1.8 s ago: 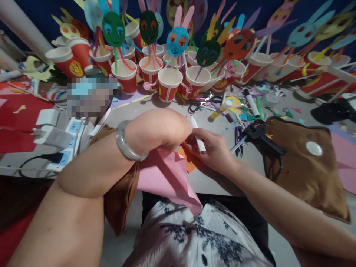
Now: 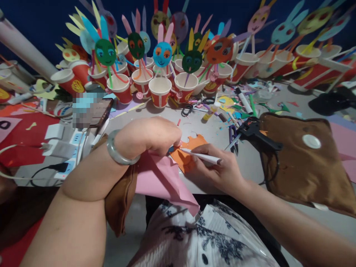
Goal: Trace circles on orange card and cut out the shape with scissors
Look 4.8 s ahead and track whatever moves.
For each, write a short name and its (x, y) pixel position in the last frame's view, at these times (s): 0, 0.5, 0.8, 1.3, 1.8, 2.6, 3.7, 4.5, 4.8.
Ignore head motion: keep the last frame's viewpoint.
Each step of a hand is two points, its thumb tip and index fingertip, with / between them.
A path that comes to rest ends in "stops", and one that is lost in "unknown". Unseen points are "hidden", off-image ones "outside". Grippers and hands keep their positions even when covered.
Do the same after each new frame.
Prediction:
orange card: (189, 151) (193, 147) (192, 147) (186, 153) (187, 155) (188, 155) (199, 153) stops
white marker pen: (202, 156) (187, 164) (186, 164) (203, 156) (202, 136) (209, 140) (225, 95) (255, 93) (261, 98)
left hand: (163, 149)/(170, 153) (161, 151)/(162, 152) (162, 151)/(163, 151) (161, 150)/(166, 153) (161, 151)/(169, 153) (161, 151)/(167, 153) (185, 122)/(184, 121) (229, 114)/(224, 109) (216, 113)/(214, 108)
right hand: (193, 155)/(192, 156) (185, 163)/(178, 161) (186, 164)/(180, 164) (194, 156)/(193, 156) (191, 135)/(197, 138) (198, 140)/(203, 143) (226, 112)/(226, 104) (220, 116)/(230, 106) (253, 102)/(243, 84)

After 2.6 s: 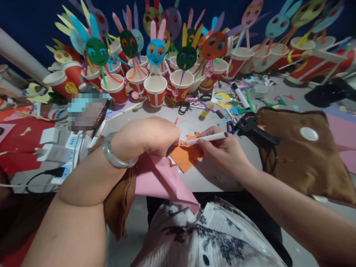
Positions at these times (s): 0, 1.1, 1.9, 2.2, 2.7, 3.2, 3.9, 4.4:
orange card: (186, 154) (198, 151) stops
white marker pen: (207, 138) (222, 91) (251, 87) (258, 92) (247, 100) (249, 93) (217, 130) (222, 125)
left hand: (159, 150)/(165, 153) (182, 121)/(181, 120) (226, 110)/(221, 106) (213, 109)/(211, 105) (199, 113)/(207, 106) (220, 106)/(218, 99) (216, 105)/(223, 113) (216, 101)/(215, 100)
right hand: (196, 138)/(201, 141) (224, 108)/(223, 100) (217, 112)/(227, 102) (250, 96)/(240, 79) (254, 94)/(231, 102) (250, 88)/(244, 94) (213, 131)/(211, 135) (223, 126)/(220, 132)

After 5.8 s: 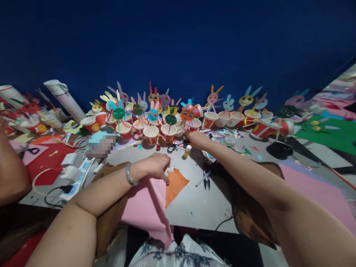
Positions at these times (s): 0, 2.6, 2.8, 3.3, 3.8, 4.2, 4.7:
orange card: (175, 185) hidden (168, 138) (177, 143) (186, 154) stops
black-handled scissors: (173, 148) (226, 150) (207, 150) (205, 156) (220, 154) (220, 155) (219, 158)
right hand: (186, 144)/(188, 141) (217, 151)/(218, 148) (200, 153)/(203, 152) (197, 162)/(199, 162) (199, 162)/(203, 159) (201, 160)/(205, 158) (199, 162)/(204, 160)

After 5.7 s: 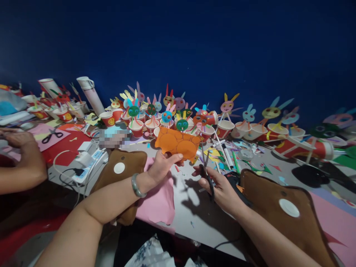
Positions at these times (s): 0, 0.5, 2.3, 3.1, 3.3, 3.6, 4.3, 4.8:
orange card: (178, 144) (189, 156) (186, 175) (182, 166) (182, 167) (182, 167) (183, 166) (178, 161)
black-handled scissors: (205, 171) (227, 172) (225, 168) (211, 172) (206, 172) (206, 172) (215, 165) (208, 171)
left hand: (184, 153)/(182, 152) (193, 169)/(191, 165) (187, 174)/(185, 173) (185, 156)/(186, 156) (185, 156)/(185, 156) (185, 157)/(186, 157) (187, 160)/(186, 160) (181, 150)/(179, 152)
right hand: (196, 176)/(193, 170) (207, 171)/(210, 168) (205, 170)/(208, 170) (200, 175)/(199, 172) (194, 178)/(198, 179) (194, 179)/(199, 180) (200, 171)/(202, 172) (196, 176)/(198, 176)

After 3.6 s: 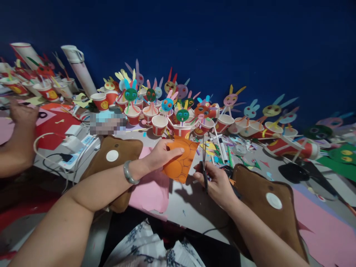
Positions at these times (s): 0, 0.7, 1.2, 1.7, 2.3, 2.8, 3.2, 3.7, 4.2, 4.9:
orange card: (181, 159) (182, 158) (178, 153) (182, 163) (181, 165) (181, 164) (181, 164) (180, 163) (176, 161) (174, 159)
black-handled scissors: (204, 165) (215, 159) (206, 164) (201, 166) stops
left hand: (186, 149)/(186, 148) (187, 152)/(185, 152) (182, 141)/(179, 143) (187, 154)/(187, 152) (188, 154)/(186, 153) (187, 156)/(186, 155) (187, 155)/(187, 154) (188, 155)/(186, 152) (186, 154)/(182, 152) (183, 153)/(182, 149)
right hand: (192, 171)/(196, 172) (199, 163)/(200, 165) (194, 169)/(195, 168) (189, 172)/(198, 176) (190, 173)/(198, 178) (190, 172)/(199, 179) (191, 172)/(200, 179) (191, 175)/(201, 181) (192, 177)/(202, 183) (192, 179)/(203, 185)

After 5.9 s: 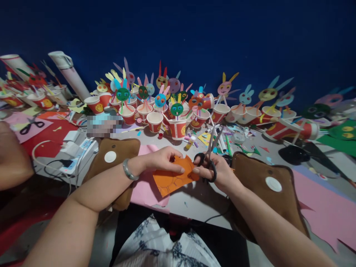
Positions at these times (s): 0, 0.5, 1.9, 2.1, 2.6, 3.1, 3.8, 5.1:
orange card: (174, 177) (188, 149) (170, 140) (170, 140) (169, 140) (170, 139) (170, 137) (173, 131)
black-handled scissors: (207, 157) (230, 145) (193, 166) (193, 166) (193, 165) (194, 164) stops
left hand: (187, 173)/(183, 171) (195, 169)/(194, 164) (184, 150)/(186, 164) (183, 150)/(184, 166) (183, 150)/(184, 167) (184, 149)/(184, 166) (182, 149)/(179, 163) (180, 145)/(178, 155)
right hand: (190, 171)/(195, 164) (207, 149)/(211, 149) (182, 177)/(188, 174) (185, 174)/(191, 175) (186, 174)/(190, 175) (185, 173)/(190, 176) (186, 173)/(192, 176) (186, 174)/(192, 178)

